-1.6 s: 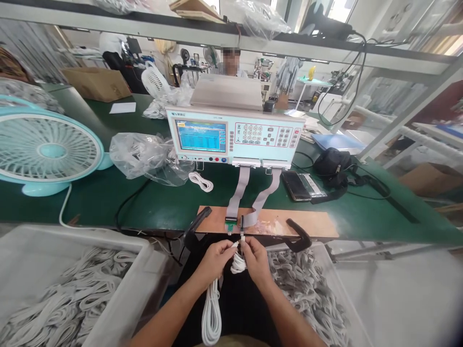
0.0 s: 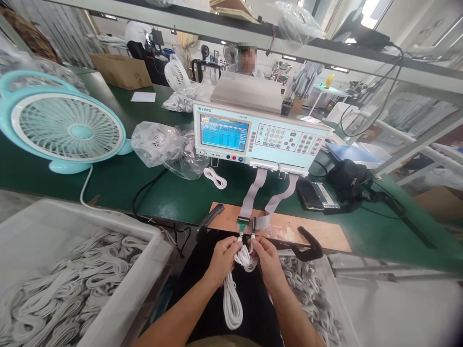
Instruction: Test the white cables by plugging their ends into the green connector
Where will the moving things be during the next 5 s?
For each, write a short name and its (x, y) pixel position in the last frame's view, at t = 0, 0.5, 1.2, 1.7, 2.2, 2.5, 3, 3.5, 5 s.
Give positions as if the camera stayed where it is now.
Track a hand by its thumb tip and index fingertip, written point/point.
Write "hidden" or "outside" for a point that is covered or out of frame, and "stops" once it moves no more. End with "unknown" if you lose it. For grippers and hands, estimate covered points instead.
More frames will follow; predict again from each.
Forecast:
coiled white cable: (245, 257) (246, 257) (246, 256) (245, 254) (244, 256) (247, 271) hidden hidden hidden
coiled white cable: (231, 301) (244, 307) (246, 302) (236, 301) (231, 276) (237, 299) (258, 322) (229, 315) (250, 260)
left hand: (242, 241)/(240, 253) (246, 241)/(243, 252) (244, 240)/(242, 251) (247, 239)/(247, 247) (246, 234)/(242, 246) (249, 247)/(245, 260) (265, 256)/(264, 264) (251, 250)/(251, 262) (246, 244)/(247, 254)
right hand: (253, 239)/(249, 244) (253, 238)/(248, 242) (253, 240)/(248, 245) (253, 239)/(247, 241) (252, 240)/(248, 245) (251, 250)/(253, 260) (325, 319)/(323, 317) (241, 310)/(237, 295) (253, 242)/(248, 247)

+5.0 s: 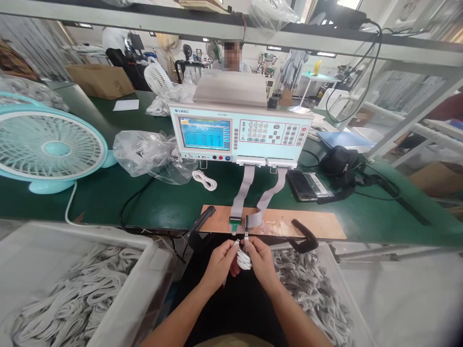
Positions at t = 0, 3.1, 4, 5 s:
coiled white cable: (244, 259) (235, 254) hidden hidden
coiled white cable: hidden outside (232, 295) (236, 321)
left hand: (239, 244)/(241, 254) (29, 325)/(74, 279) (234, 270)/(241, 259) unknown
right hand: (246, 241)/(242, 246) (241, 236)/(238, 238) (298, 278)/(298, 281) (241, 306)/(237, 311)

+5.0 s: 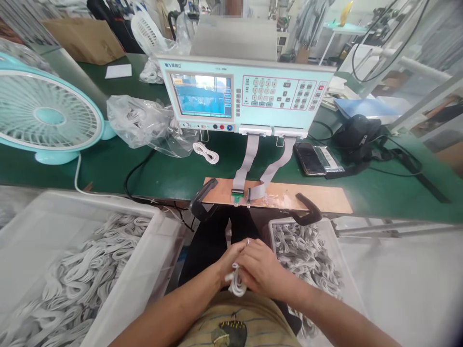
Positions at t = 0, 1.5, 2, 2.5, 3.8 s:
coiled white cable: (237, 278) (249, 229) (249, 229) (246, 227) (250, 239)
folded white cable bundle: hidden (221, 243) (217, 249) (222, 245) (230, 253)
right hand: (241, 266)/(238, 270) (247, 209)/(247, 216) (247, 208)/(245, 214) (246, 208)/(244, 214) (247, 217)/(249, 222)

